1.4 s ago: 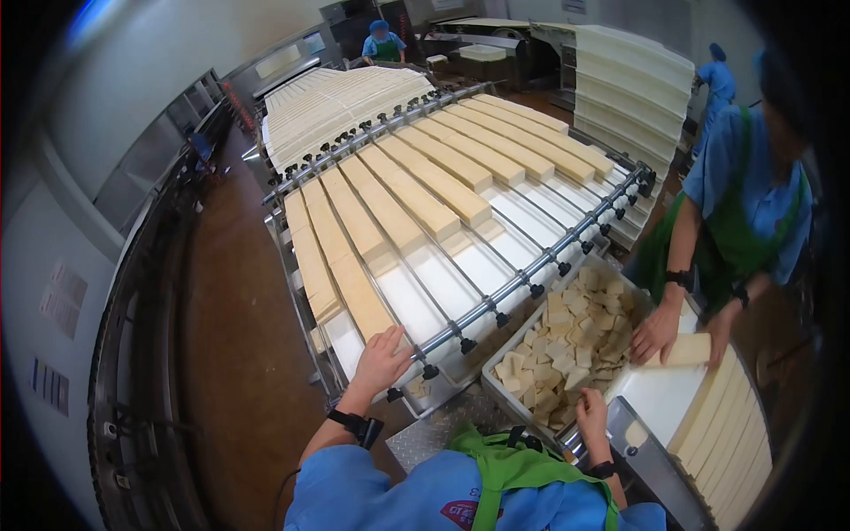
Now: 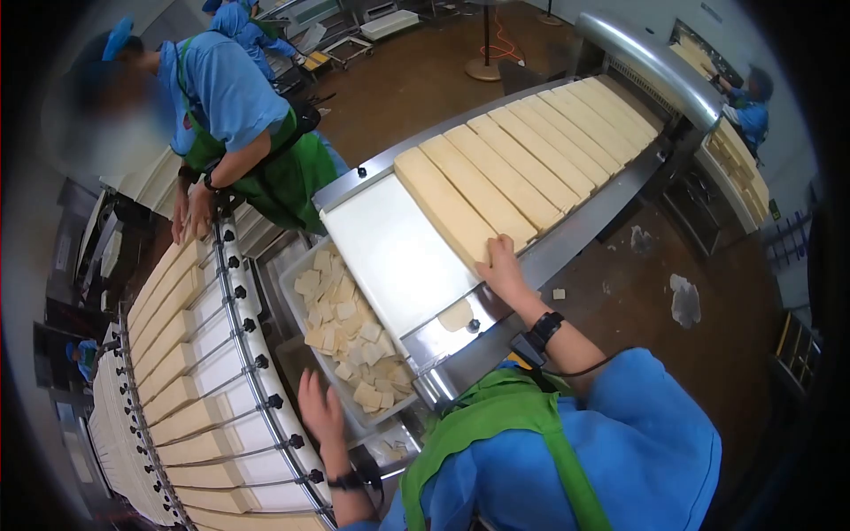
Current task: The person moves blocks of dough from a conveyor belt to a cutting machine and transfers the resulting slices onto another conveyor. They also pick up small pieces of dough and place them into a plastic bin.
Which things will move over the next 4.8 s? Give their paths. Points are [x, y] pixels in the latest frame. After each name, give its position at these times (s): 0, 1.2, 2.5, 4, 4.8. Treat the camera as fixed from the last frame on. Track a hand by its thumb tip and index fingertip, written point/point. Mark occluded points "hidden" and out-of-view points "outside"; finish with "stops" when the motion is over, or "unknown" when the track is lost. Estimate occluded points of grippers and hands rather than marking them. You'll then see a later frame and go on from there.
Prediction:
long stacked dough block 1: [442, 208] [366, 290] [269, 504] [255, 502] [255, 502]
long stacked dough block 2: [477, 190] [477, 190] [477, 190] [393, 245] [275, 469]
left hand: [332, 391]/[315, 375] [326, 305]/[310, 310] [304, 497]/[297, 496] [346, 233]/[328, 227] [230, 467]/[235, 468]
right hand: [479, 265]/[491, 244] [438, 283]/[424, 241] [301, 457]/[276, 440] [457, 278]/[457, 243] [296, 462]/[275, 437]

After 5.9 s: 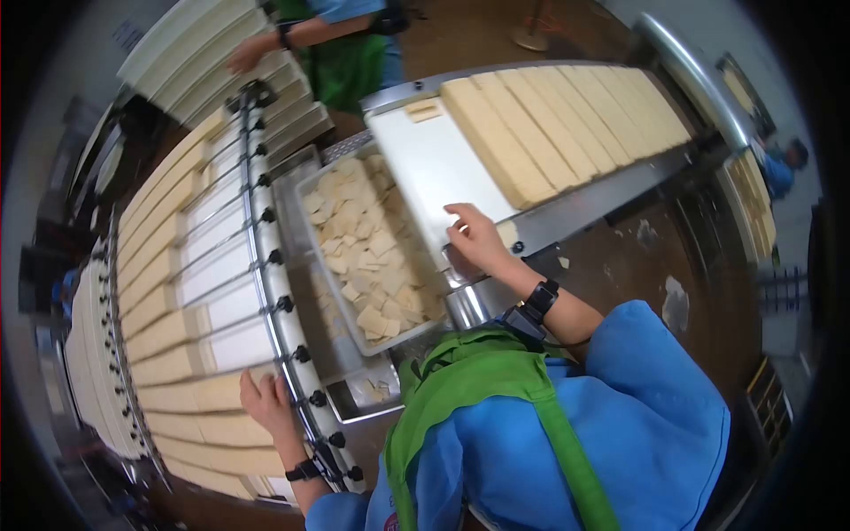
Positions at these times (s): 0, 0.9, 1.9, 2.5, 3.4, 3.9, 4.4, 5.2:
long stacked dough block 3: [494, 143] [483, 138] [375, 219] [263, 337] [226, 355] stops
long stacked dough block 4: [526, 133] [526, 133] [526, 133] [526, 133] [526, 133] [488, 132] [470, 153] [264, 278]
left hand: [279, 380]/[270, 377] [434, 147]/[421, 128] [304, 216]/[289, 226] [207, 352]/[202, 353] [269, 337]/[264, 332] [440, 134]/[430, 114] [434, 111]/[420, 101] [198, 298]/[200, 301]
right hand: [452, 232]/[449, 210] [509, 204]/[529, 186] [447, 225]/[443, 173] [273, 333]/[258, 305] [462, 219]/[471, 190] [513, 202]/[525, 182] [509, 201]/[517, 173] [293, 251]/[287, 211]

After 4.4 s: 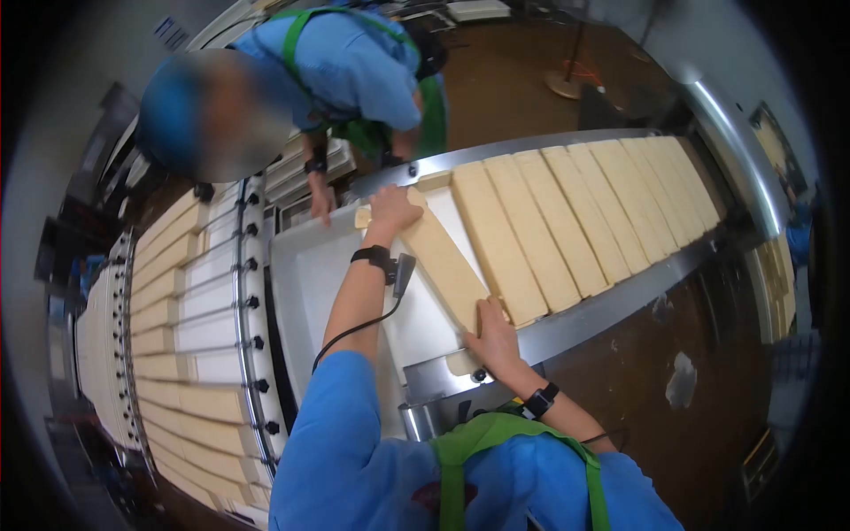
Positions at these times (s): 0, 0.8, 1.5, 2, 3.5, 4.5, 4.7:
long stacked dough block 4: [442, 265] [251, 348] [212, 361] [198, 366] stops
long stacked dough block 5: [498, 243] [498, 243] [498, 243] [479, 253] [242, 429] [227, 523] [232, 521]
left hand: [413, 212]/[402, 196] [192, 353]/[196, 353] [224, 362]/[219, 355] [260, 337]/[253, 325] [197, 418]/[198, 417] [208, 498]/[205, 499] [202, 493]/[200, 494]
right hand: [466, 332]/[482, 303] [255, 359]/[250, 323] [247, 362]/[241, 338] [480, 328]/[509, 307] [327, 414]/[306, 380] [272, 524]/[266, 517] [271, 517]/[263, 510]

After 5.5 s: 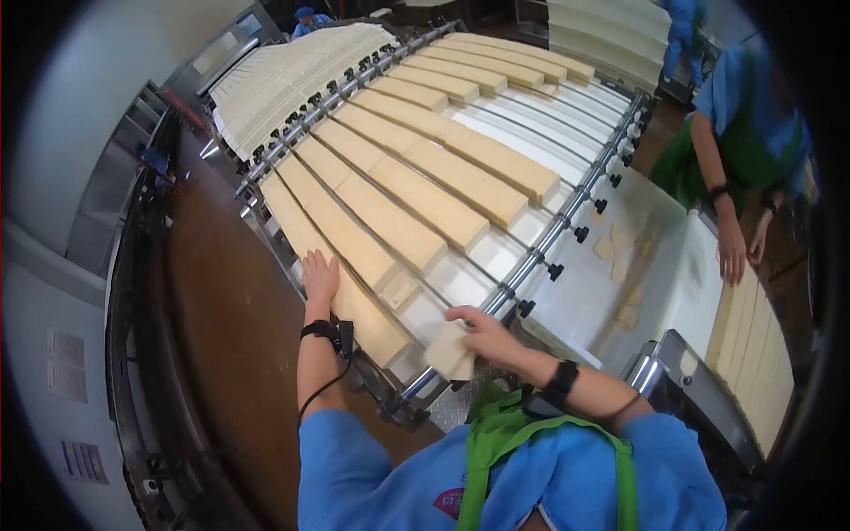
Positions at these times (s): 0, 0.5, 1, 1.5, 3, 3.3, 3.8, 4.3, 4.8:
long stacked dough block 5: [356, 308] [338, 286] stops
long stacked dough block 6: [742, 345] [742, 345] [742, 345] [733, 313] [583, 283] [466, 351] [442, 337] [431, 326] [431, 323]
small dough offcut 2: [450, 350] [646, 312] hidden hidden hidden hidden hidden hidden hidden
small dough offcut 3: hidden hidden hidden hidden hidden [543, 395] [505, 396] [491, 386] [488, 381]
left hand: [336, 259]/[316, 250] [521, 258]/[520, 232] [698, 325]/[710, 310] [751, 312]/[757, 295] [505, 218]/[500, 214] [395, 278]/[394, 279] [387, 276]/[378, 273] [377, 262]/[355, 260] [377, 270]/[359, 268]
right hand: [466, 344]/[448, 318] [655, 347]/[657, 337] [718, 370]/[728, 373] [718, 358]/[732, 362] [648, 329]/[654, 295] [552, 377]/[544, 366] [516, 382]/[505, 364] [503, 371]/[495, 354] [496, 366]/[492, 350]

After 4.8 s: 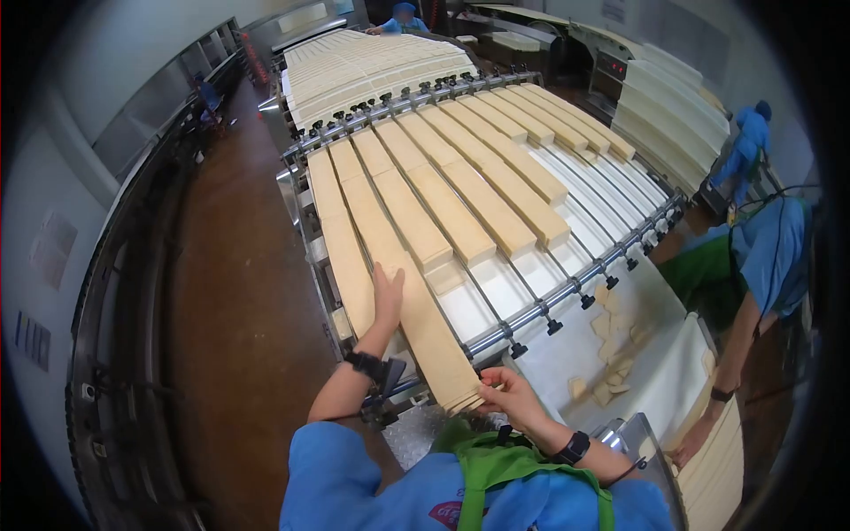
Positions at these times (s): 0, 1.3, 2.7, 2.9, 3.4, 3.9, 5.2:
long stacked dough block 6: [430, 336] [433, 328] [438, 322] [437, 323] [437, 321] stops
small dough offcut 3: [467, 402] [615, 402] stops
left hand: [398, 273]/[380, 265] [460, 395]/[416, 344] [457, 388]/[416, 341] [456, 387]/[415, 341] [450, 382]/[413, 338] [450, 381]/[413, 336] [454, 376]/[413, 336]
right hand: [480, 390]/[480, 376] [616, 415]/[620, 403] [614, 420]/[614, 412] stops

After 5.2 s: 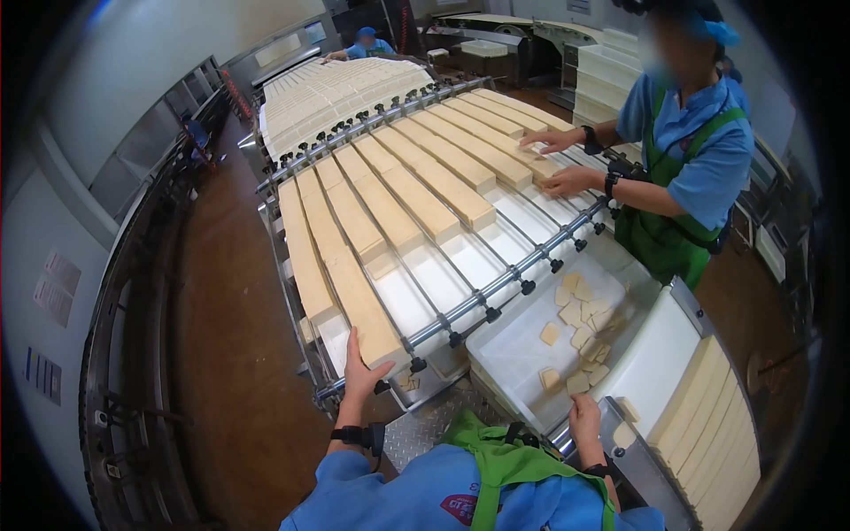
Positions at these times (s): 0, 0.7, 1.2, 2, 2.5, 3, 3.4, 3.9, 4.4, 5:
long stacked dough block 6: [364, 309] [363, 308] [363, 307] [363, 304] [362, 303] [363, 302] [364, 300] [374, 287] [395, 301] [395, 301]
left hand: [392, 364]/[354, 329] [388, 362]/[352, 329] [389, 359]/[352, 329] [389, 356]/[354, 330] [388, 355]/[354, 330] [387, 353]/[354, 329] [387, 351]/[353, 329] [393, 347]/[402, 333] [401, 344]/[394, 319] [398, 344]/[394, 318]
right hand: [575, 406]/[574, 399] [575, 407]/[573, 399] [576, 406]/[573, 399] [576, 407]/[574, 399] [576, 406]/[574, 399] [576, 406]/[574, 398] [576, 405]/[575, 398] [575, 405]/[575, 397] [573, 405]/[575, 398] [586, 413]/[589, 408]

